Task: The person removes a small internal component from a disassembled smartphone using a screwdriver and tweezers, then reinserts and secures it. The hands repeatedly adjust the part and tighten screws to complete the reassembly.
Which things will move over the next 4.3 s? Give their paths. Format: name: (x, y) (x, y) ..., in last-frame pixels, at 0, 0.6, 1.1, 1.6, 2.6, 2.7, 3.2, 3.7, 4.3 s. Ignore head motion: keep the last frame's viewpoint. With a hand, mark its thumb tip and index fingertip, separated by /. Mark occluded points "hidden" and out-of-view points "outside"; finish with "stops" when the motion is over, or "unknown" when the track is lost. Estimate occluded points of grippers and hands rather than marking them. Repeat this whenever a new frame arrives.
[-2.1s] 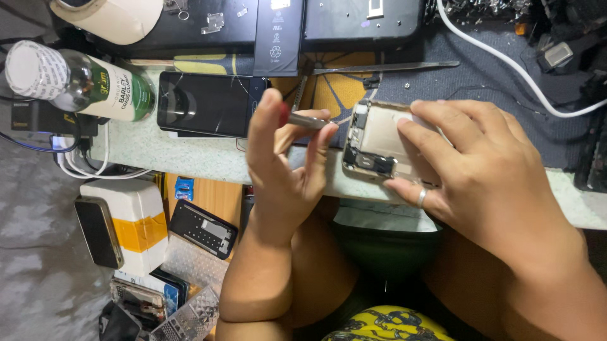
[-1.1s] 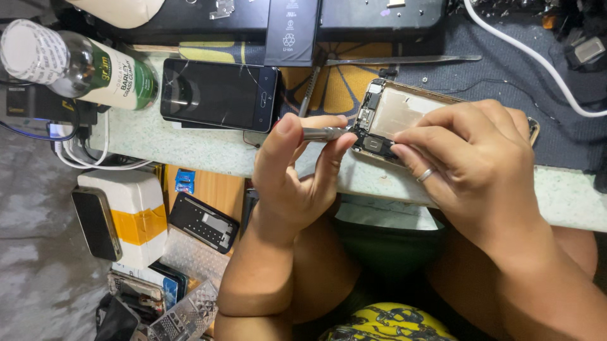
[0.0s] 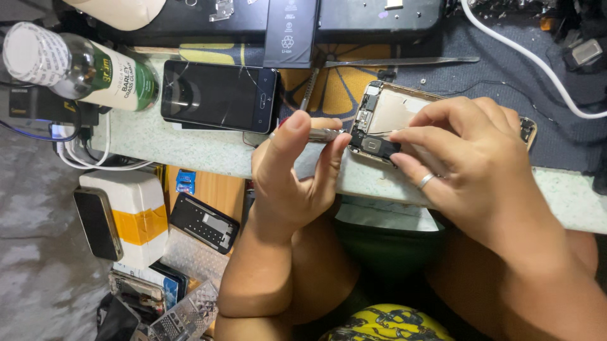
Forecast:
silver screwdriver with red cap: (321, 134) (326, 129) (325, 128) (318, 137) (332, 157) (333, 157) (338, 158) (343, 161) (350, 157)
gold smartphone rear housing: (442, 133) (442, 133) (442, 133) (441, 135) (444, 155) stops
black loudspeaker module: (377, 147) (376, 146) (375, 149) (376, 149) (380, 173) (380, 173) (382, 173) (381, 173) (389, 174)
left hand: (343, 138)/(299, 109) (347, 129)/(315, 107) (348, 125)/(315, 101) (348, 138)/(301, 118) (356, 158)/(329, 141) (356, 158)/(330, 142) (359, 159)/(337, 143) (366, 161)/(353, 158) (370, 167)/(376, 155)
right hand: (402, 161)/(399, 139) (402, 160)/(400, 138) (401, 167)/(406, 143) (399, 166)/(402, 142) (406, 188)/(405, 162) stops

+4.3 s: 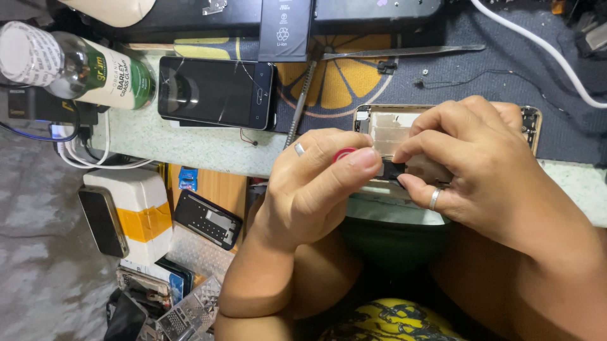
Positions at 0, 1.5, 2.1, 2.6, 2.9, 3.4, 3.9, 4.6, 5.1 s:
silver screwdriver with red cap: (347, 154) hidden hidden hidden (342, 142) (323, 125) (323, 127) (330, 125) (324, 128)
gold smartphone rear housing: (446, 152) (446, 142) stops
black loudspeaker module: (389, 170) (380, 160) (379, 155) stops
left hand: (368, 164)/(373, 152) (363, 132)/(348, 114) (357, 135)/(355, 115) (359, 134)/(347, 113) (359, 131)/(347, 109) (345, 129)/(295, 91) (350, 135)/(284, 100) (356, 132)/(287, 95) (347, 133)/(277, 97)
right hand: (405, 185)/(405, 159) (392, 185)/(403, 154) (400, 159)/(413, 127) (407, 145)/(407, 128) (390, 150)/(390, 135) (388, 151)/(389, 136) (389, 151)/(396, 141) (382, 161)/(392, 132) (388, 154)/(393, 127)

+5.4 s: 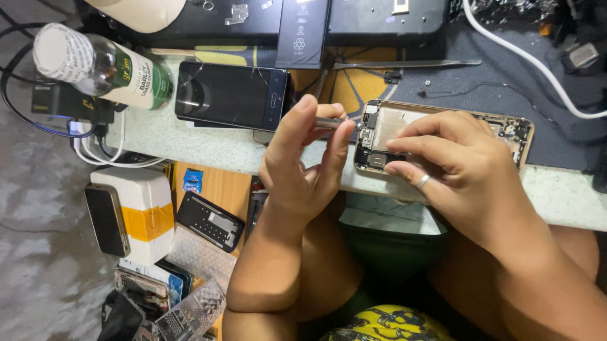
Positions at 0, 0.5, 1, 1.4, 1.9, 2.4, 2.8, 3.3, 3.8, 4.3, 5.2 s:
silver screwdriver with red cap: (328, 123) (335, 122) (341, 119) (347, 116) (355, 112) (359, 111) (348, 112) (355, 111) (343, 119) stops
left hand: (345, 127)/(305, 98) (352, 123)/(317, 98) (362, 121)/(357, 92) (367, 109)/(356, 82) (364, 107)/(356, 79) (364, 107)/(359, 83) (359, 107)/(350, 73) (364, 110)/(351, 80) (366, 122)/(317, 85) (363, 131)/(312, 88) (356, 128)/(325, 94)
right hand: (393, 168)/(394, 145) (394, 172)/(397, 149) (402, 171)/(399, 148) (406, 172)/(402, 147) (407, 175)/(402, 149) (409, 175)/(402, 149) (409, 172)/(399, 149) (409, 165)/(401, 141) (402, 156)/(400, 134) (403, 147)/(407, 139) (402, 175)/(399, 143)

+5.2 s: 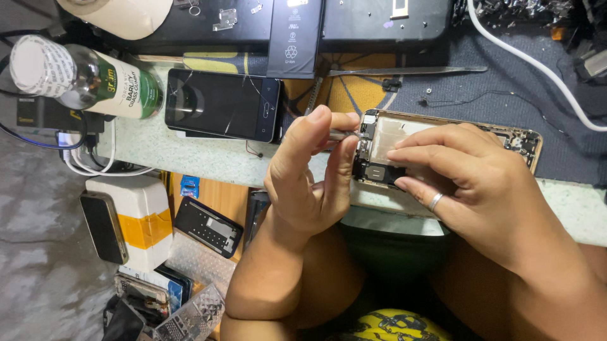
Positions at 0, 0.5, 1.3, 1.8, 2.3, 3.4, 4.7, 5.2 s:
silver screwdriver with red cap: (338, 134) (344, 129) (347, 142) (357, 132) (353, 131) (337, 136) (279, 130) (312, 133)
left hand: (351, 141)/(315, 111) (359, 137)/(354, 125) (360, 132)/(355, 106) (357, 126)/(349, 105) (363, 131)/(346, 104) (357, 142)/(291, 105) (305, 135)/(228, 109) (329, 128)/(289, 110)
right hand: (401, 188)/(397, 155) (402, 188)/(398, 157) (400, 189)/(398, 157) (401, 187)/(397, 155) (401, 185)/(397, 155) (402, 162)/(407, 149) (384, 189)/(379, 158) (393, 160)/(391, 135)

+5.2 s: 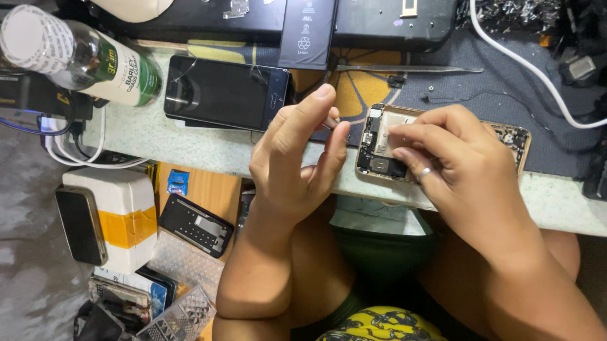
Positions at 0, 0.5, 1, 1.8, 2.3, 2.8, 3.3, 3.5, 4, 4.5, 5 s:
silver screwdriver with red cap: (329, 121) (337, 119) (337, 120) (333, 119) (332, 117) (331, 111) (334, 118) (344, 121) stops
gold smartphone rear housing: (443, 150) (447, 150) (452, 153) stops
black loudspeaker module: (383, 166) (385, 165) (389, 166) (394, 172) (394, 172) (394, 172) (394, 172) (394, 172) (394, 171) (395, 167) (396, 165)
small metal bracket: hidden (381, 140) (412, 128) (452, 95) (401, 82) (412, 74) stops
left hand: (343, 119)/(313, 95) (352, 116)/(329, 90) (352, 118)/(331, 95) (348, 114)/(323, 87) (352, 112)/(324, 83) (347, 110)/(318, 84) (348, 117)/(324, 88) (354, 118)/(335, 88) (353, 126)/(339, 104) (351, 127)/(334, 103) (352, 129)/(332, 99)
right hand: (399, 155)/(399, 130) (387, 151)/(397, 133) (422, 130)/(426, 123) (474, 92)/(483, 90) (421, 78)/(425, 67) (412, 273)/(404, 250) (447, 303)/(442, 281) (458, 264)/(454, 239) (426, 189)/(416, 157) (420, 183)/(413, 156) (418, 180)/(416, 153)

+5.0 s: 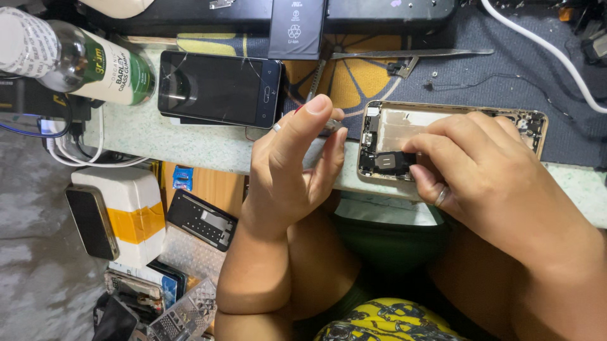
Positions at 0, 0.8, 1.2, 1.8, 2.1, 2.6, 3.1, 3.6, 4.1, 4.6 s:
silver screwdriver with red cap: (328, 123) (335, 146) (322, 147) (331, 152) (320, 150) (323, 151) (306, 142) (331, 146) (344, 150) (328, 141)
left hand: (343, 128)/(315, 101) (351, 150)/(322, 122) (346, 150)/(309, 117) (353, 158)/(324, 129) (344, 154)/(306, 130) (347, 153)/(311, 126) (329, 151)/(265, 122) (352, 154)/(321, 120) (359, 151)/(344, 126) (349, 149)/(306, 115)
right hand: (416, 176)/(412, 148) (411, 184)/(406, 152) (409, 186)/(405, 154) (405, 187)/(402, 154) (396, 186)/(397, 152) (382, 195)/(387, 152) (383, 187)/(388, 151) (381, 189)/(388, 153) (381, 187)/(392, 153) (381, 175)/(388, 146)

